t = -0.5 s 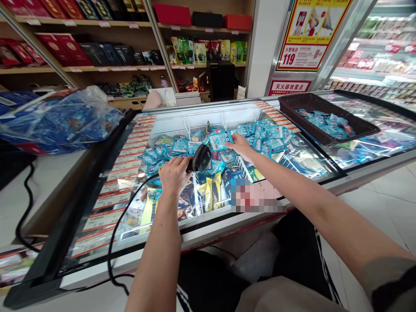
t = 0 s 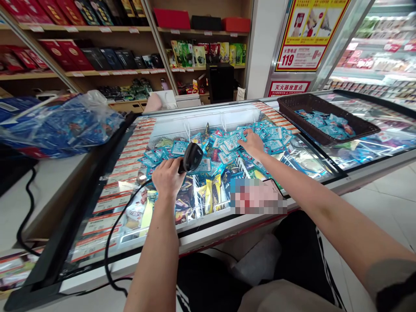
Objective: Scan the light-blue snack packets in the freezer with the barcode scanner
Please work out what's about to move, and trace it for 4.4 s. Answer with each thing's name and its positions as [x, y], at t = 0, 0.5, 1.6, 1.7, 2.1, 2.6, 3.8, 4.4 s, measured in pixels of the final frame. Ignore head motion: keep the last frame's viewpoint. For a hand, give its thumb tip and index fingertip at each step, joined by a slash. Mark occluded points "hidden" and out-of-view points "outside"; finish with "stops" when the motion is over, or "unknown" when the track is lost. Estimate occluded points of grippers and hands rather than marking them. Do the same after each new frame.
black corded barcode scanner: [191, 158] [186, 156] [189, 158] [191, 159] [201, 160] [202, 160] [201, 160] [206, 160]
light-blue snack packet: hidden [213, 154] [211, 151] [211, 150] [214, 150] [215, 150] [226, 145] [224, 148]
left hand: [183, 167]/[183, 160] [179, 167]/[178, 160] [181, 167]/[181, 160] [183, 167]/[184, 161] [192, 169]/[193, 161] [192, 170]/[194, 162] [192, 169]/[193, 162] [196, 168]/[198, 161]
right hand: [240, 141]/[244, 134] [215, 156]/[215, 153] [214, 159]/[213, 144] [215, 158]/[215, 143] [213, 158]/[217, 150] [214, 156]/[219, 155] [229, 141]/[230, 140] [228, 145]/[227, 140]

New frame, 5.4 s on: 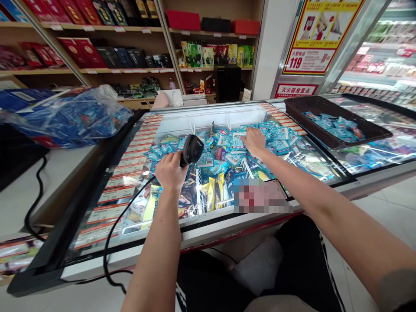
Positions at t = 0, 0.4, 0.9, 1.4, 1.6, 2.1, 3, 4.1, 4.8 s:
black corded barcode scanner: [192, 150] [190, 150] [187, 149] [189, 149] [192, 150] [199, 152] [202, 152] [202, 152] [193, 147]
light-blue snack packet: hidden hidden [205, 144] [208, 135] [218, 133] [220, 135] [219, 135] [232, 137] hidden
left hand: [186, 160]/[184, 153] [185, 160]/[182, 154] [183, 160]/[179, 153] [184, 159]/[181, 153] [185, 160]/[184, 153] [189, 161]/[190, 154] [193, 162]/[193, 155] [193, 161]/[194, 154] [186, 158]/[184, 151]
right hand: [244, 137]/[246, 131] [227, 139]/[223, 137] [198, 149]/[209, 144] [214, 138]/[215, 133] [223, 137]/[224, 133] [225, 140]/[227, 136] [225, 140]/[227, 136] [237, 138]/[237, 133] [211, 162]/[206, 149]

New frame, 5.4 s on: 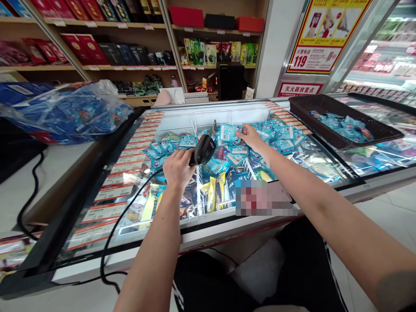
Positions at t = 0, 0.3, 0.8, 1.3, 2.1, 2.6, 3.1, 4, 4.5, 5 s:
black corded barcode scanner: [203, 150] [207, 153] [208, 154] [206, 152] [200, 148] [183, 144] [171, 142] [183, 147] [197, 151] [202, 152]
light-blue snack packet: hidden hidden hidden hidden hidden hidden hidden [206, 143] [221, 135] [221, 136]
left hand: [194, 159]/[195, 152] [197, 160]/[198, 154] [199, 162]/[200, 155] [196, 160]/[197, 154] [191, 159]/[191, 151] [178, 157]/[175, 149] [169, 157]/[164, 149] [177, 159]/[175, 151] [189, 160]/[189, 154] [193, 162]/[193, 155]
right hand: [234, 132]/[237, 131] [236, 136]/[239, 135] [236, 136]/[239, 135] [236, 136]/[238, 134] [239, 137]/[236, 128] [243, 132]/[241, 129] [202, 150]/[192, 141] [206, 148]/[207, 134] [225, 135]/[225, 131] [224, 137]/[226, 133]

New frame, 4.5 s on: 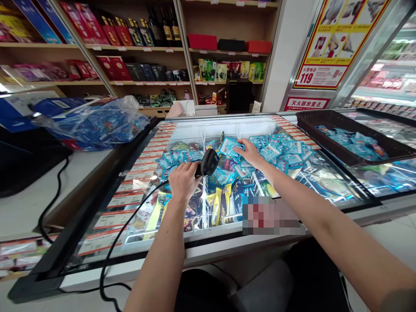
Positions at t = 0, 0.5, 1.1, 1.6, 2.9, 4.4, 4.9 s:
black corded barcode scanner: [208, 163] [212, 164] [213, 165] [213, 168] [217, 174] [153, 182] [173, 178]
bunch of light-blue snack packets: [181, 159] [181, 159] [181, 159] [181, 159] [181, 159] [175, 163] [203, 162]
left hand: [199, 171]/[200, 165] [203, 173]/[204, 167] [205, 174]/[205, 167] [202, 175]/[206, 167] [206, 184]/[208, 175] [142, 198]/[142, 186] [162, 192]/[163, 180]
right hand: [235, 148]/[235, 144] [234, 150]/[236, 146] [234, 150]/[235, 145] [229, 159]/[228, 151] [241, 158]/[236, 149] [170, 181]/[170, 164] [193, 176]/[193, 160]

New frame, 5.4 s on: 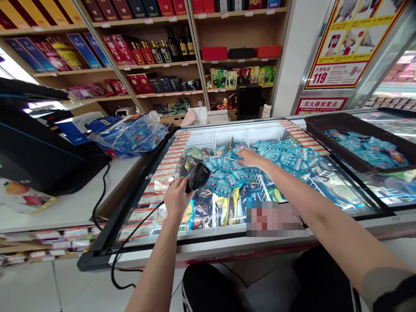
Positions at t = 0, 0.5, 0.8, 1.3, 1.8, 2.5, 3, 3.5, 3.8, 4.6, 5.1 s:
black corded barcode scanner: [198, 177] [215, 170] [233, 166] [234, 169] [237, 170] [224, 166] [224, 166] [226, 167] [228, 168] [234, 171] [235, 173]
light-blue snack packet: [239, 155] [252, 148] [254, 152] [253, 153] [254, 151] [262, 152] hidden hidden hidden hidden hidden
light-blue snack packet: hidden hidden hidden hidden hidden hidden [243, 169] [254, 158] [256, 155] stops
left hand: [191, 188]/[190, 180] [208, 180]/[208, 173] [225, 174]/[226, 168] [227, 176]/[227, 170] [229, 177]/[229, 170] [217, 175]/[217, 169] [217, 175]/[217, 168] [220, 175]/[219, 169] [220, 175]/[221, 170] [225, 178]/[227, 172] [226, 179]/[228, 172]
right hand: [237, 161]/[234, 155] [249, 152]/[252, 148] [260, 152]/[260, 148] [259, 153]/[264, 155] [260, 152]/[263, 153] [262, 155]/[259, 151] [250, 174]/[243, 169] [264, 155]/[259, 155] [264, 156]/[264, 145] [264, 156]/[264, 150] [264, 156]/[264, 151]

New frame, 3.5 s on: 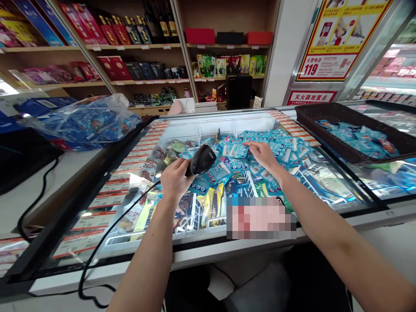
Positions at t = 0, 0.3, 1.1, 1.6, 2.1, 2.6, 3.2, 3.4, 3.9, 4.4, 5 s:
black corded barcode scanner: [202, 160] [204, 162] [211, 166] [213, 167] [206, 163] [200, 159] [199, 159] [199, 158] [199, 159] [206, 163] [210, 163]
light-blue snack packet: [237, 150] [239, 146] [239, 145] [239, 146] [247, 143] [252, 141] hidden hidden hidden hidden hidden
light-blue snack packet: hidden hidden hidden hidden hidden [220, 173] [220, 173] [223, 174] [235, 160] [236, 152] [236, 153]
left hand: [193, 171]/[193, 163] [194, 171]/[195, 165] [200, 174]/[203, 166] [201, 175]/[204, 167] [196, 172]/[198, 165] [190, 170]/[191, 161] [191, 170]/[190, 162] [191, 169]/[189, 162] [191, 169]/[190, 163] [197, 171]/[198, 165] [199, 172]/[201, 166]
right hand: [248, 146]/[242, 146] [247, 147]/[248, 134] [247, 147]/[248, 141] [247, 147]/[248, 141] [255, 143]/[254, 136] [254, 143]/[251, 137] [230, 180]/[226, 174] [231, 172]/[228, 173] [240, 152]/[239, 152] [243, 149]/[240, 141] [243, 149]/[239, 143]

